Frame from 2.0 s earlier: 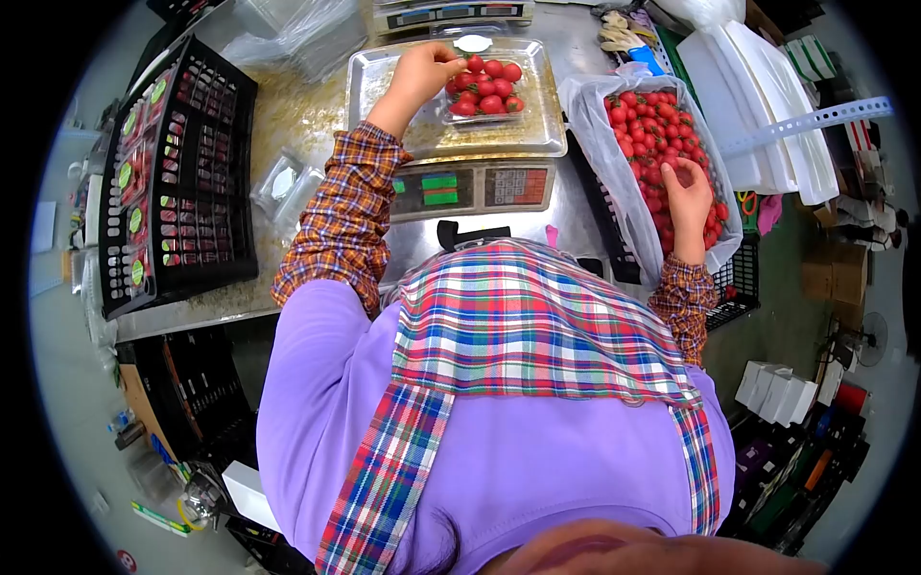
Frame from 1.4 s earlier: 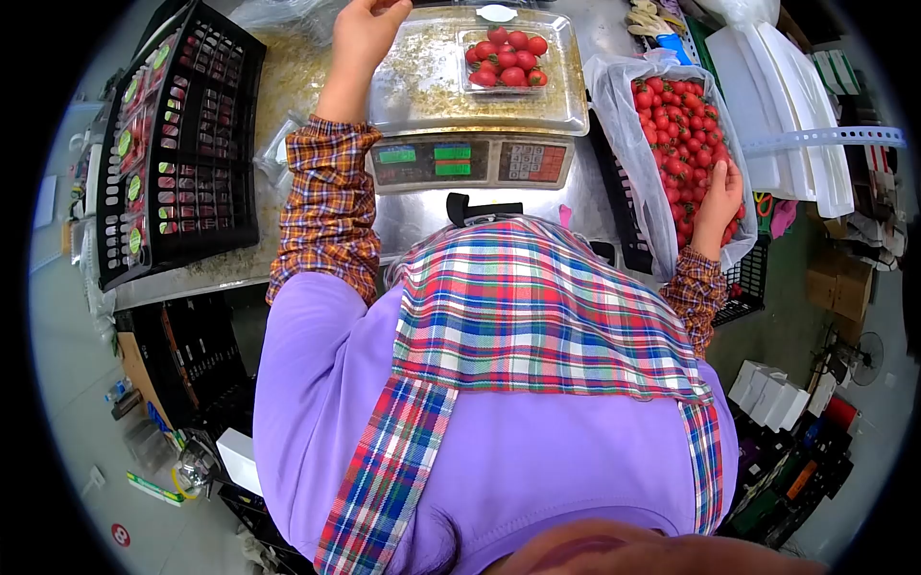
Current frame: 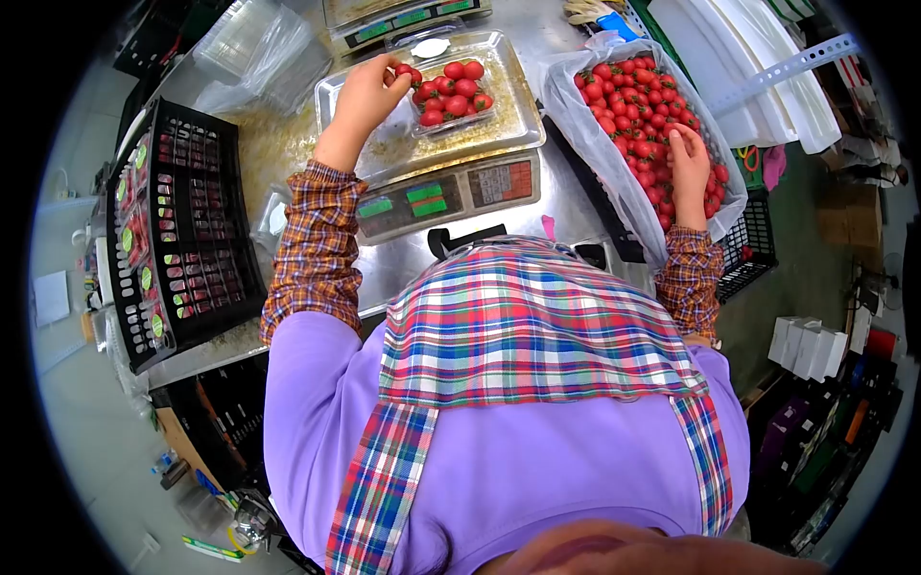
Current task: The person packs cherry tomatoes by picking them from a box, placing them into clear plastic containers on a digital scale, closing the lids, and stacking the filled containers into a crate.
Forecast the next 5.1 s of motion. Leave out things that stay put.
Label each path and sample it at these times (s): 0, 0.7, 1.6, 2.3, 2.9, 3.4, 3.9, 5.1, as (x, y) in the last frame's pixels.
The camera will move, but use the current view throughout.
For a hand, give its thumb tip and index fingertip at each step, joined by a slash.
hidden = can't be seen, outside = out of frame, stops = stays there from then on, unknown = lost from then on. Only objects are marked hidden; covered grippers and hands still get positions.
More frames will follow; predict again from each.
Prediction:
clear clamshell of cherry tomatoes with green label: (450, 95) (450, 95) (450, 95) (450, 95) (452, 90) (449, 90) (227, 102) (148, 204)
red cherry tomato: (401, 73) (418, 68) (415, 87) (415, 87) hidden hidden hidden hidden
left hand: (410, 75)/(403, 60) (420, 77)/(418, 64) (357, 63)/(357, 49) (370, 40)/(374, 51) (417, 117)/(403, 105) (411, 125)/(403, 105) (169, 166)/(184, 135) (131, 232)/(144, 217)
right hand: (672, 132)/(673, 126) (666, 133)/(667, 127) (662, 132)/(668, 124) (678, 120)/(687, 103) (485, 93)/(490, 103) (489, 105)/(492, 100) (347, 180)/(331, 149) (400, 204)/(393, 196)

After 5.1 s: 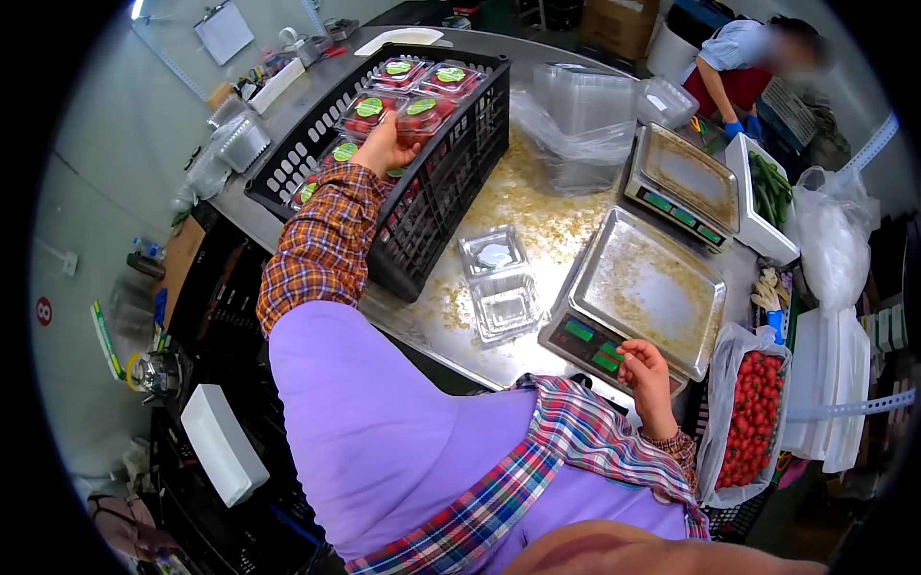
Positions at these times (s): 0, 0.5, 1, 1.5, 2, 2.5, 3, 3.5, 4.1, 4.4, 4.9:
clear clamshell of cherry tomatoes with green label: (423, 115) (423, 120) (422, 125) (424, 128) (423, 126) (420, 126) (434, 135) (433, 83) (451, 77) (435, 82) (475, 63)
clear clamshell of cherry tomatoes with green label: (368, 112) (368, 112) (368, 112) (368, 112) (368, 112) (372, 118) (370, 119) (316, 80) (340, 90) (348, 110) (340, 97)
left hand: (390, 112)/(411, 119) (397, 94)/(402, 101) (382, 124)/(343, 108) (427, 123)/(416, 100) (411, 124)/(408, 96) (377, 113)/(351, 102) (369, 108)/(353, 105) (299, 61)/(314, 63) (327, 73)/(332, 83) (340, 88)/(343, 96) (329, 79)/(335, 91)
right hand: (628, 355)/(626, 344) (609, 354)/(607, 345) (597, 359)/(595, 352) (564, 343)/(562, 335) (536, 308)/(531, 300) (417, 121)/(422, 98) (425, 133)/(452, 117) (436, 60)/(430, 66) (465, 54)/(453, 58) (438, 56)/(432, 60) (492, 52)/(472, 52)

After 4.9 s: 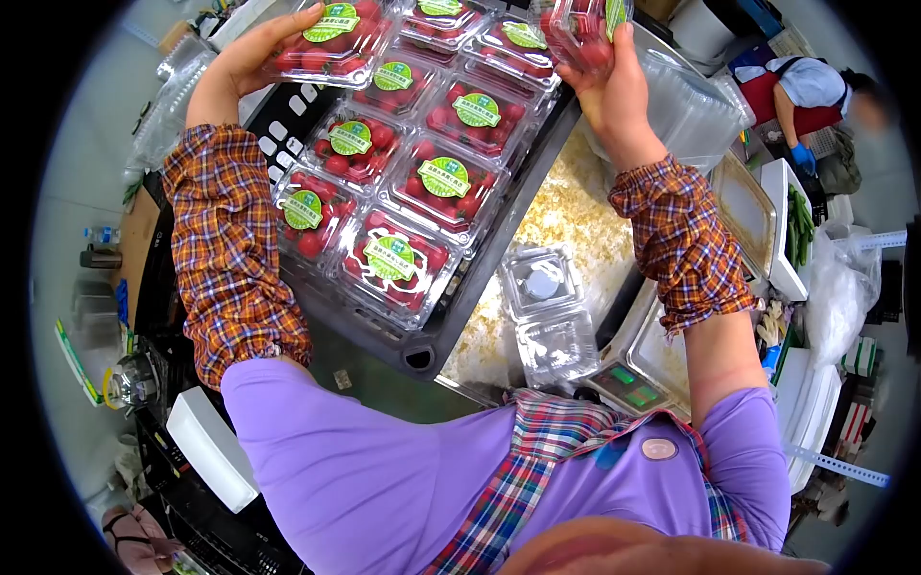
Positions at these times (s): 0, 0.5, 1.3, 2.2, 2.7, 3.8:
clear clamshell of cherry tomatoes with green label: (584, 29) (579, 28) (566, 32) (561, 27) (555, 30) (472, 111)
clear clamshell of cherry tomatoes with green label: (331, 39) (329, 37) (334, 43) (389, 60) stops
left hand: (315, 10)/(324, 29) (311, 11)/(322, 25) (322, 12)/(327, 32) (394, 36)/(357, 33) (393, 45)/(371, 27) (400, 58)/(375, 45)
right hand: (629, 28)/(588, 12) (625, 27)/(588, 15) (623, 16)/outside (614, 15)/(574, 7) (598, 11)/(560, 5) (469, 153)/(437, 120)

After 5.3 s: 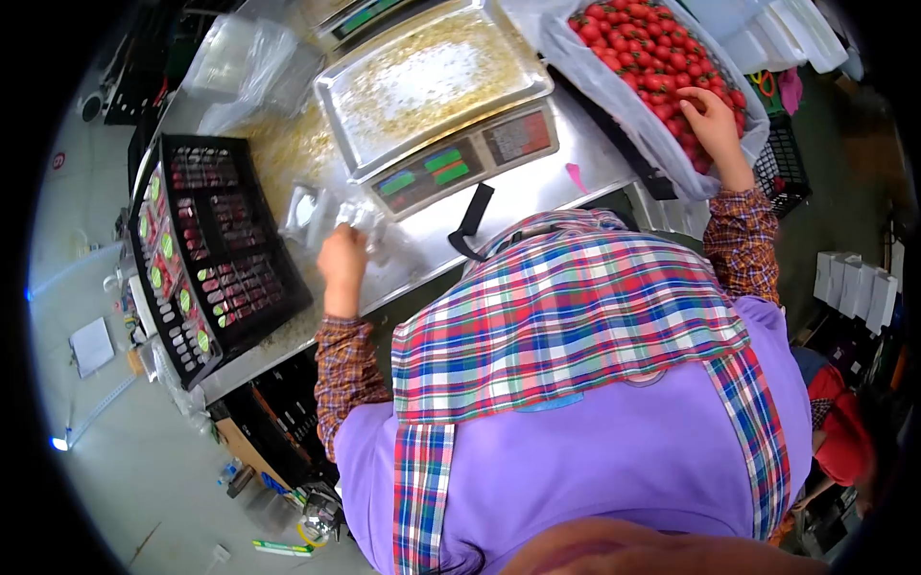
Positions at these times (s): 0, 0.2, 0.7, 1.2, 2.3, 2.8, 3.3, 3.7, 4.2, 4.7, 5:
clear hinged plastic clamshell: (343, 223) (332, 227) (396, 71) (373, 95) stops
handful of cherry tomatoes: hidden hidden hidden hidden (548, 85) (546, 73) (507, 30) (555, 38) (554, 41) (523, 61) (454, 60)
handful of cherry tomatoes: hidden hidden hidden hidden (632, 84) (567, 77) (696, 85) (652, 56) (618, 43) (575, 32) (502, 35)
left hand: (361, 236)/(352, 237) (339, 234)/(330, 237) (441, 98)/(432, 97) (558, 73)/(550, 55) (549, 110)/(538, 113) (555, 94)/(545, 73) outside/(541, 7) (574, 53)/(552, 38) (560, 11)/(577, 21) (525, 28)/(542, 31) (451, 35)/(458, 31)
right hand: (682, 102)/(681, 90) (686, 97)/(684, 85) (655, 94)/(648, 76) (620, 113)/(622, 91) (620, 44)/(599, 61) (571, 87)/(577, 74) (711, 59)/(684, 59) (646, 57)/(646, 44) (625, 52)/(638, 44) (569, 35)/(564, 16) (475, 43)/(470, 25)

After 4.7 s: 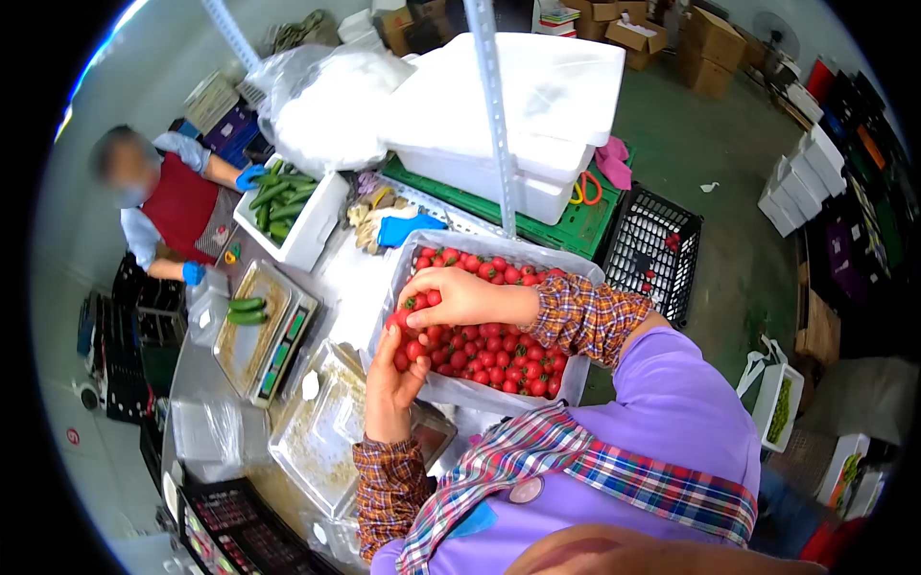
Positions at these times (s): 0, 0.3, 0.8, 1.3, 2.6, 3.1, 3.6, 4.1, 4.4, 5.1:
handful of cherry tomatoes: (407, 342) (370, 367) (306, 419) (346, 425) stops
handful of cherry tomatoes: (422, 300) (387, 331) (343, 405) (356, 410) stops
handful of cherry tomatoes: hidden hidden hidden hidden hidden hidden hidden (440, 339) (406, 336) (454, 316)
left hand: (390, 326)/(403, 316) (353, 362)/(356, 353) (306, 420)/(301, 413) (285, 440)/(295, 432) (434, 338)/(425, 321) (435, 339)/(431, 328) (439, 345)/(433, 336) (447, 363)/(449, 343) (387, 320)/(410, 302) (463, 317)/(455, 316)
right hand: (412, 323)/(403, 307) (368, 363)/(358, 350) (306, 415)/(306, 409) (416, 289)/(409, 284) (421, 300)/(403, 285) (437, 300)/(415, 289) (449, 312)/(440, 302) (454, 321)/(446, 319) (471, 242)/(462, 258) (473, 265)/(470, 266)

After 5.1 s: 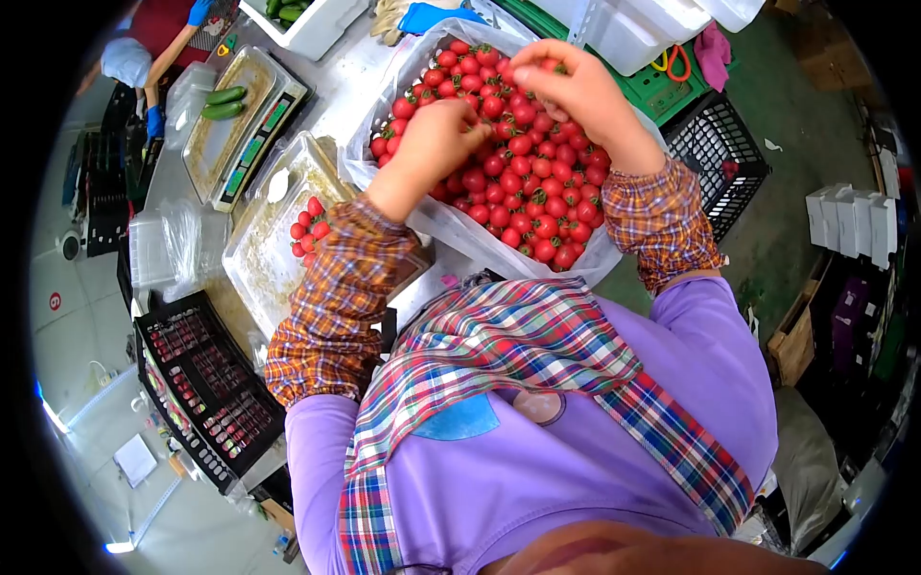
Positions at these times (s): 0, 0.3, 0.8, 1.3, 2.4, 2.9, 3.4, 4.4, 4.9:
handful of cherry tomatoes: (475, 126) (363, 143) (253, 249) (280, 232) (299, 228) (299, 228) (299, 228) hidden hidden
handful of cherry tomatoes: (547, 75) (532, 80) (506, 90) (479, 101) (454, 115) (461, 158) (407, 166) (308, 228) (308, 228)
left hand: (485, 133)/(473, 128) (349, 119)/(377, 101) (253, 218)/(262, 220) (303, 223)/(288, 208) (427, 131)/(481, 132) (423, 126)/(474, 119) (390, 155)/(418, 135) (275, 242)/(274, 223) (295, 225)/(300, 217)
right hand: (526, 68)/(520, 69) (509, 138)/(500, 119) (507, 137)/(505, 123) (466, 72)/(441, 87) (464, 110)/(439, 90) (469, 127)/(439, 102) (486, 83)/(473, 57) (499, 157)/(487, 137) (508, 126)/(512, 115)

